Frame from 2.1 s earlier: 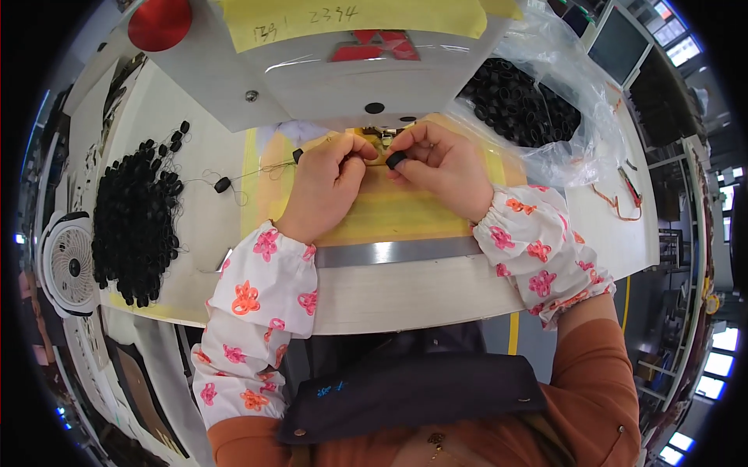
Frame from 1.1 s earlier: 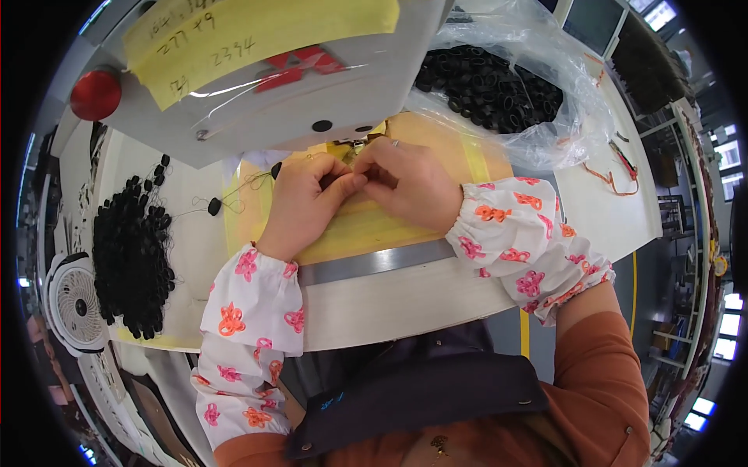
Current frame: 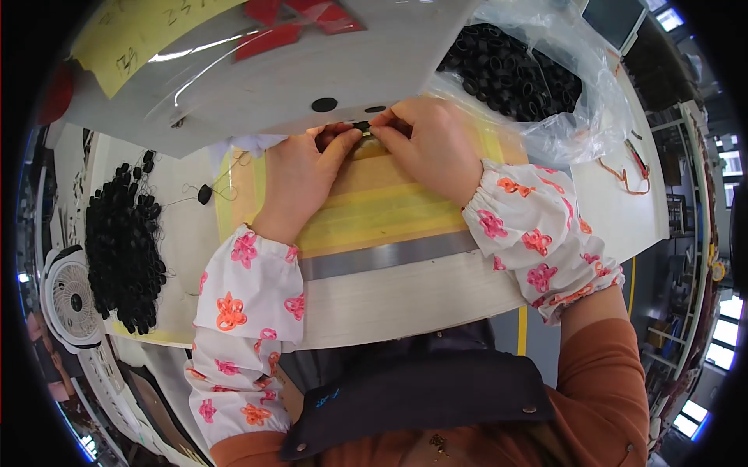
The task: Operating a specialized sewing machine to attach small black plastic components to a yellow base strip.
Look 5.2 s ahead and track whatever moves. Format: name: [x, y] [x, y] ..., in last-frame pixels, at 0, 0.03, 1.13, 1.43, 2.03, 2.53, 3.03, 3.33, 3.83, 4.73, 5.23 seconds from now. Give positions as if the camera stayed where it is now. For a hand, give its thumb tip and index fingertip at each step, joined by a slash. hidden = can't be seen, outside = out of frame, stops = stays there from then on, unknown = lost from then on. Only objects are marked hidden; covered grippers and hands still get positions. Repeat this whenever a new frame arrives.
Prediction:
small black loop: [361, 126] [360, 125] [365, 130] [363, 132] [363, 126] [373, 134] [379, 225] [362, 149] [366, 136] [372, 139] [364, 137]
left hand: [355, 134]/[344, 134] [355, 133]/[344, 133] [353, 134]/[345, 133] [350, 135]/[344, 135] [353, 132]/[340, 137] [370, 181]/[377, 169] [367, 169]/[367, 161] [350, 156]/[354, 142] [357, 143]/[349, 140] [352, 137]/[351, 131] [356, 136]/[343, 136]
right hand: [379, 126]/[382, 120] [379, 127]/[382, 120] [385, 126]/[397, 122] [384, 128]/[395, 123] [382, 125]/[390, 120] [374, 150]/[387, 137] [380, 228]/[375, 213] [369, 152]/[375, 143] [383, 136]/[390, 131] [391, 130]/[399, 125] [386, 129]/[396, 123]

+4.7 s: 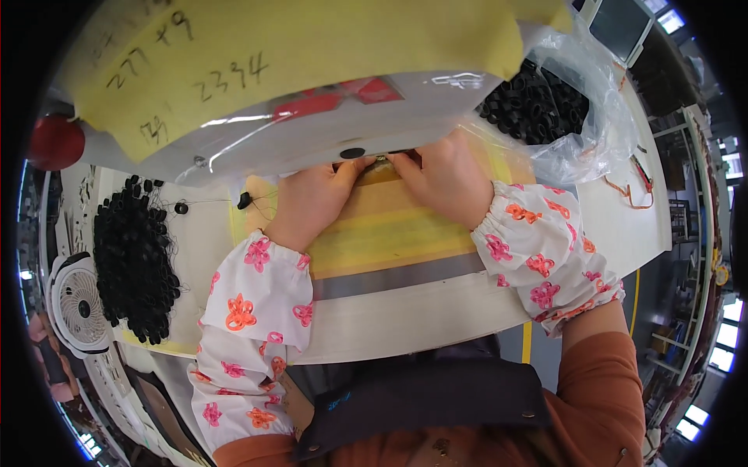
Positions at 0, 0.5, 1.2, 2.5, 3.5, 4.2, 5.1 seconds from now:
small black loop: [381, 158] [374, 156] [361, 146] [293, 154] hidden hidden hidden
small black loop: hidden hidden hidden hidden [415, 152] [382, 172] [369, 179]
left hand: [362, 159]/[361, 152] [366, 158]/[352, 156] [354, 154]/[344, 157] [368, 149]/[348, 135] [358, 162]/[367, 159] [351, 181]/[362, 172] [375, 192]/[368, 173]
right hand: [400, 152]/[408, 148] [395, 151]/[405, 145] [382, 150]/[395, 144] [488, 71]/[479, 54] [420, 155]/[414, 143] [391, 178]/[387, 158] [387, 188]/[377, 171]

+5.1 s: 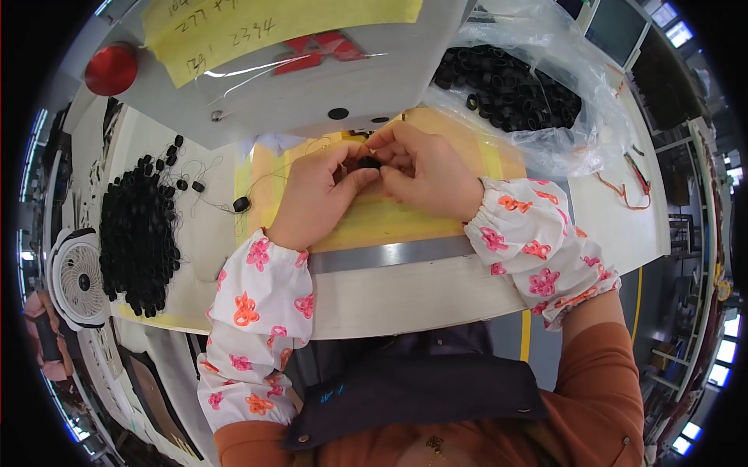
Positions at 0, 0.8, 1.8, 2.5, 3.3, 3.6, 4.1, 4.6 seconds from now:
small black loop: [369, 163] [374, 147] [377, 137] [372, 134] [393, 153] [372, 232] [375, 180] [378, 141]
left hand: [375, 176]/[370, 159] [371, 155]/[363, 141] [366, 143]/[353, 141] [363, 138]/[354, 142] [361, 174]/[370, 163] [371, 169]/[380, 170] [364, 165]/[363, 153] [367, 147]/[357, 149]
right hand: [386, 172]/[377, 156] [391, 155]/[394, 144] [397, 137]/[403, 134] [387, 135]/[395, 128] [377, 168]/[384, 159] [368, 246]/[364, 228] [379, 161]/[389, 152] [395, 143]/[398, 140]

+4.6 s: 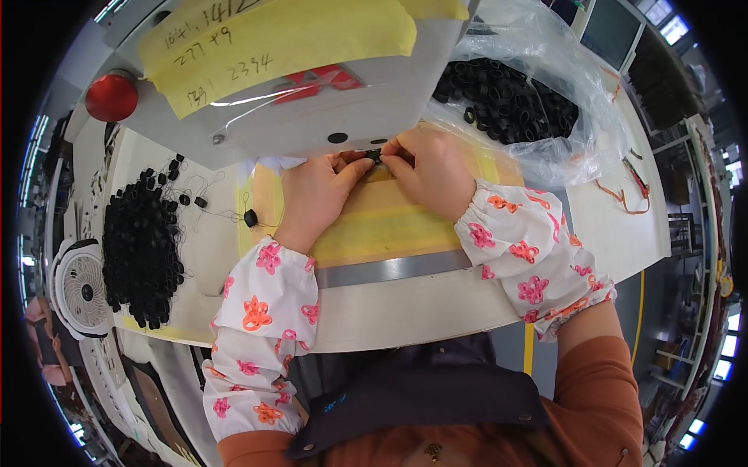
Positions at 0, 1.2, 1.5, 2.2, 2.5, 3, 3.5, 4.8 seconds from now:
small black loop: [375, 155] [370, 156] [372, 155] [383, 144] [298, 165] [237, 216] stops
left hand: [364, 162]/[354, 163] [361, 158]/[352, 158] [362, 157]/[354, 158] [357, 175]/[342, 177] [269, 161]/[268, 172] [129, 303]/[142, 272] unknown
right hand: [392, 157]/[395, 154] [387, 154]/[395, 148] [392, 154]/[400, 148] [392, 150]/[401, 149] [454, 97]/[455, 86] [452, 101]/[455, 100] [447, 94]/[452, 93] [405, 176]/[394, 162]

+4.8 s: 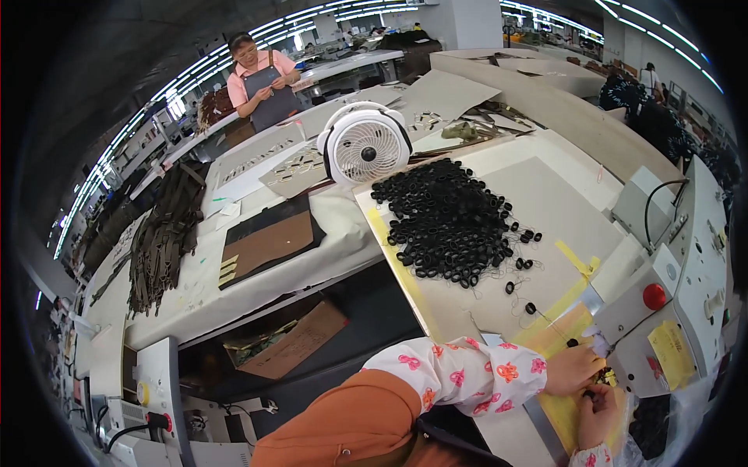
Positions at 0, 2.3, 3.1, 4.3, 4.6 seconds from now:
small black loop: [588, 393] [594, 385] [591, 389] [596, 373] [596, 373]
left hand: [590, 381]/[593, 367] [583, 397]/[589, 382] [586, 395]/[584, 387] [593, 372]/[589, 366] [591, 370]/[586, 362]
right hand: [586, 399]/[592, 388] [596, 390]/[602, 380] [587, 397]/[593, 394] [600, 383]/[602, 382] [600, 382]/[604, 380]

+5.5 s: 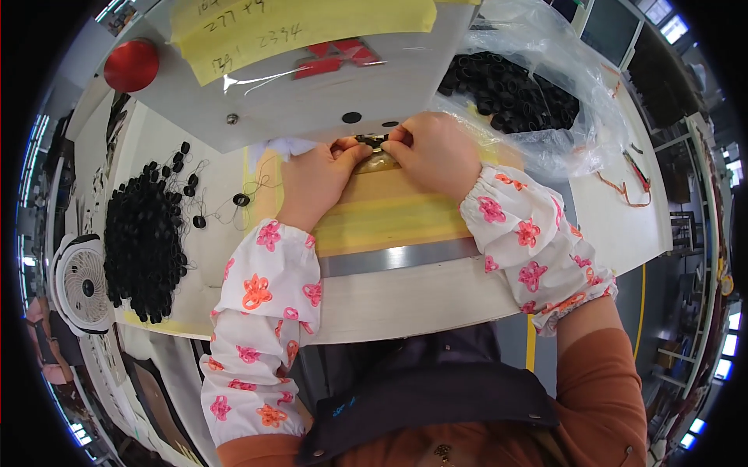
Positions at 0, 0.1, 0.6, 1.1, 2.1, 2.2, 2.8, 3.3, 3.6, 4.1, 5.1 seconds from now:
small black loop: [375, 142] [376, 144] [377, 140] [368, 147] hidden hidden [386, 160] [382, 147] stops
left hand: [370, 149]/[353, 155] [371, 149]/[353, 156] [357, 143]/[345, 150] [365, 189]/[369, 180] [363, 179]/[363, 171] [365, 179]/[363, 169] [377, 167]/[370, 160] [375, 153]/[367, 149] [378, 149]/[366, 151] stops
right hand: [397, 143]/[404, 141] [394, 145]/[400, 141] [393, 141]/[404, 138] [374, 167]/[382, 160] [369, 175]/[378, 163] [368, 174]/[380, 163] [397, 165]/[400, 157] [396, 151]/[401, 144] [401, 148]/[407, 143] [402, 148]/[408, 142] [402, 142]/[410, 140]

